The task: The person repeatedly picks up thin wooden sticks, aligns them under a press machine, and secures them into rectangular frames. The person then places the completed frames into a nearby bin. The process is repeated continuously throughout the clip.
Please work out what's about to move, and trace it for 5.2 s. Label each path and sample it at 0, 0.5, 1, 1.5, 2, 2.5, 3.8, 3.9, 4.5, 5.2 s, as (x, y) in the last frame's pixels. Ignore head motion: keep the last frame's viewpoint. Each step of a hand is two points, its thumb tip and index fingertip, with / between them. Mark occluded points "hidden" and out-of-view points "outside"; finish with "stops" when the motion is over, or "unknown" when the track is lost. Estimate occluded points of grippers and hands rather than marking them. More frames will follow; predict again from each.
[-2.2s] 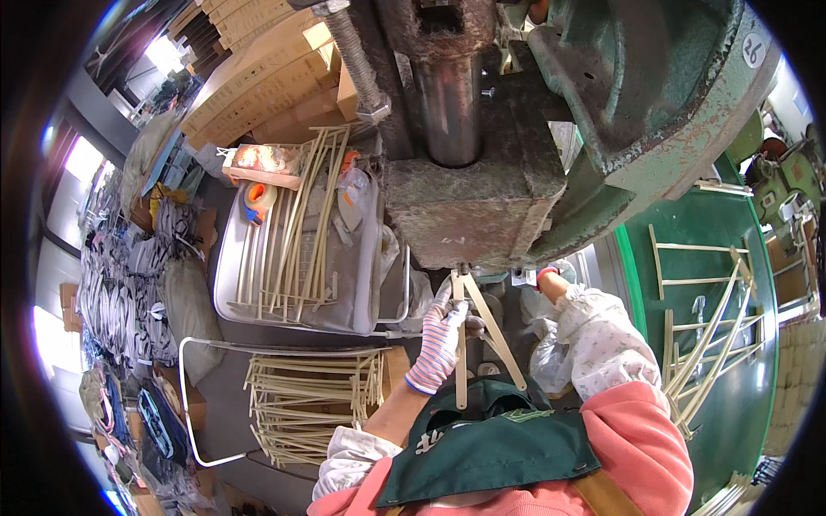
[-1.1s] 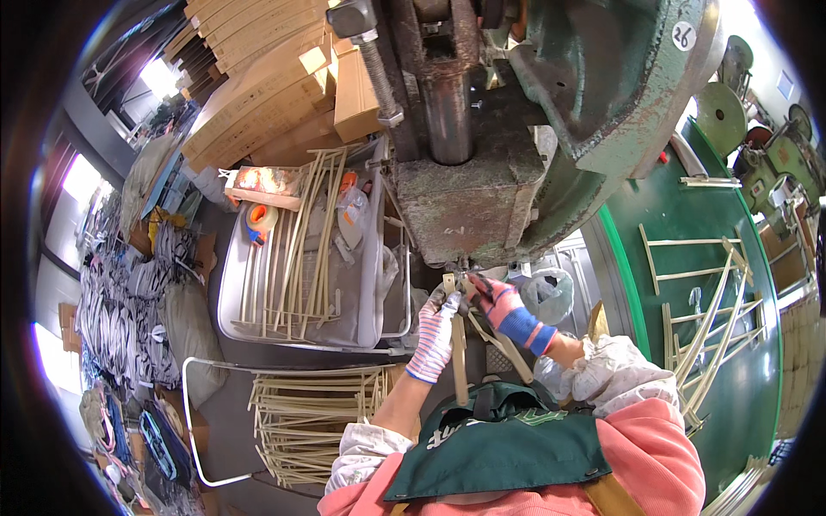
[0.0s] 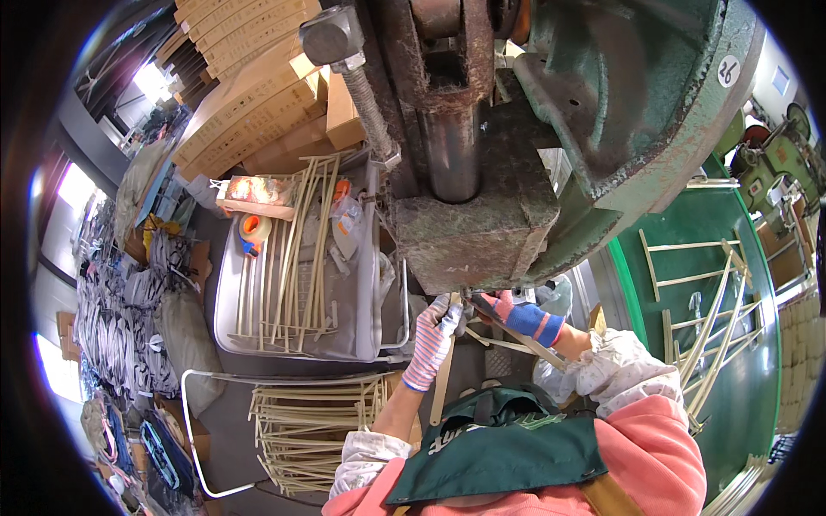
cream hinged stick frame: (480, 341) (479, 338) (479, 334) (453, 355) (443, 369) (437, 396) outside outside (273, 431) (342, 429)
left hand: (459, 303)/(464, 303) (463, 308)/(469, 303) (464, 315)/(457, 307) (418, 349)/(423, 363) (416, 346)/(420, 361) (414, 356)/(407, 347) (428, 479)/(379, 475) (412, 479)/(396, 479) (322, 410)/(320, 409) (331, 394)/(320, 387)
right hand: (472, 294)/(471, 306) (470, 305)/(466, 307) (479, 318)/(476, 306) (524, 315)/(525, 311) (524, 311)/(528, 306) (531, 326)/(530, 315) outside/(529, 478) outside/(511, 479) (393, 422)/(393, 425) (403, 410)/(403, 405)

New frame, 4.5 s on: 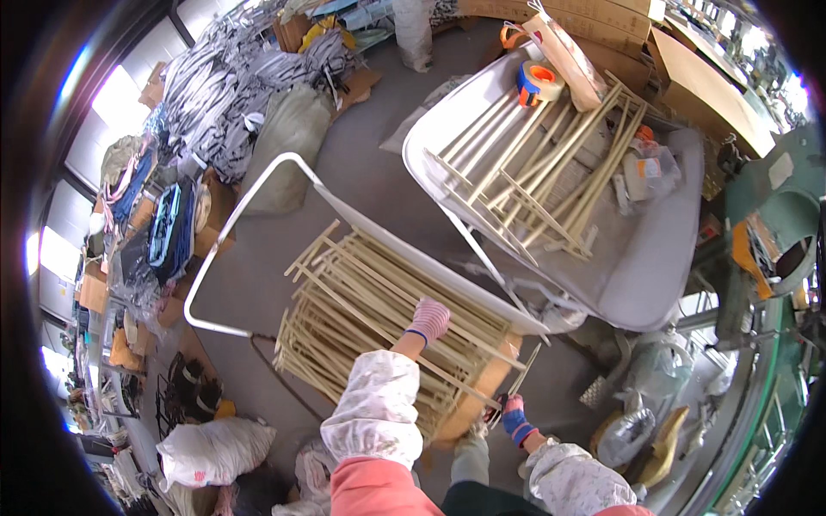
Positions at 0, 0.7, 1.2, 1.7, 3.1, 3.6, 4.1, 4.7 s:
cream hinged stick frame: (413, 329) (605, 399) stops
cream hinged stick frame: hidden hidden hidden hidden (730, 467) (745, 420) (752, 408) hidden
left hand: (441, 325)/(437, 321) (465, 315)/(459, 298) (613, 437)/(625, 417) (718, 489)/(724, 456) (753, 418)/(749, 421) (755, 378)/(746, 379) (753, 362)/(745, 361) (786, 387)/(771, 402)
right hand: (504, 391)/(500, 395) (559, 395)/(563, 389) outside unknown

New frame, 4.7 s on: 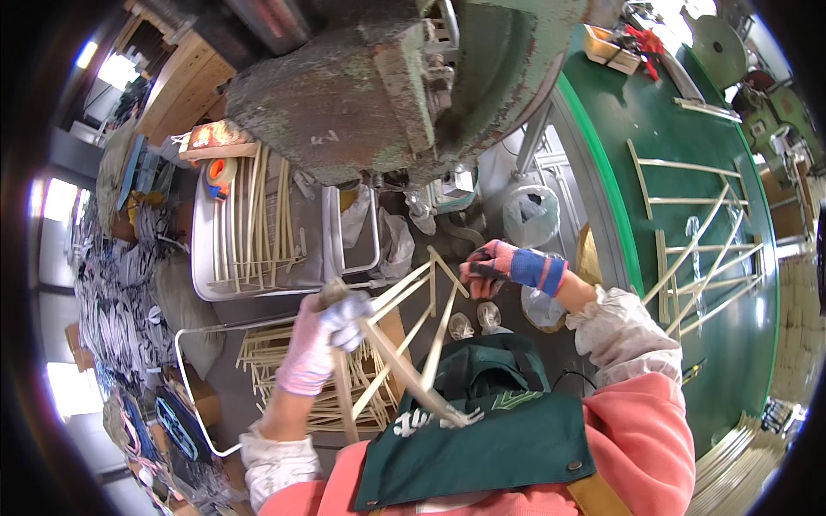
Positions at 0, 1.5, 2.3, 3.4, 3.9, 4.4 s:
cream hinged stick frame: (394, 342) (414, 320) (444, 272) (423, 258) (420, 254) (409, 254)
left hand: (349, 298)/(362, 311) (408, 242)/(418, 238) (425, 203)/(424, 214) (396, 242)/(406, 231) (398, 217)/(398, 204) (385, 193)/(387, 206)
right hand: (469, 269)/(469, 279) (483, 313)/(465, 319) (473, 214)/(464, 207) (449, 197)/(442, 185) (445, 200)/(436, 187) (448, 222)/(436, 207)

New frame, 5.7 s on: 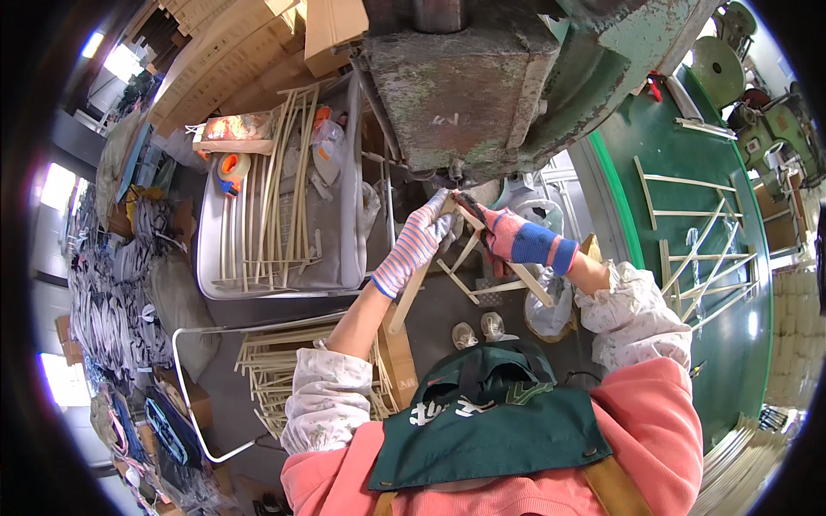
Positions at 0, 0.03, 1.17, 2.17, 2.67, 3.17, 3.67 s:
cream hinged stick frame: (465, 258) (465, 257) (463, 243) (335, 358) (475, 363) (536, 339) (484, 253)
left hand: (451, 219)/(450, 192) (452, 219)/(451, 193) (416, 250)/(417, 263) (152, 432)/(156, 424) (362, 437)/(364, 430) (559, 360)/(558, 357) (465, 203)/(462, 220)
right hand: (489, 235)/(465, 206) (489, 234)/(465, 204) (499, 233)/(501, 246) (549, 248)/(545, 229) (630, 238)/(615, 253) (561, 277)/(557, 271) (520, 243)/(510, 236)

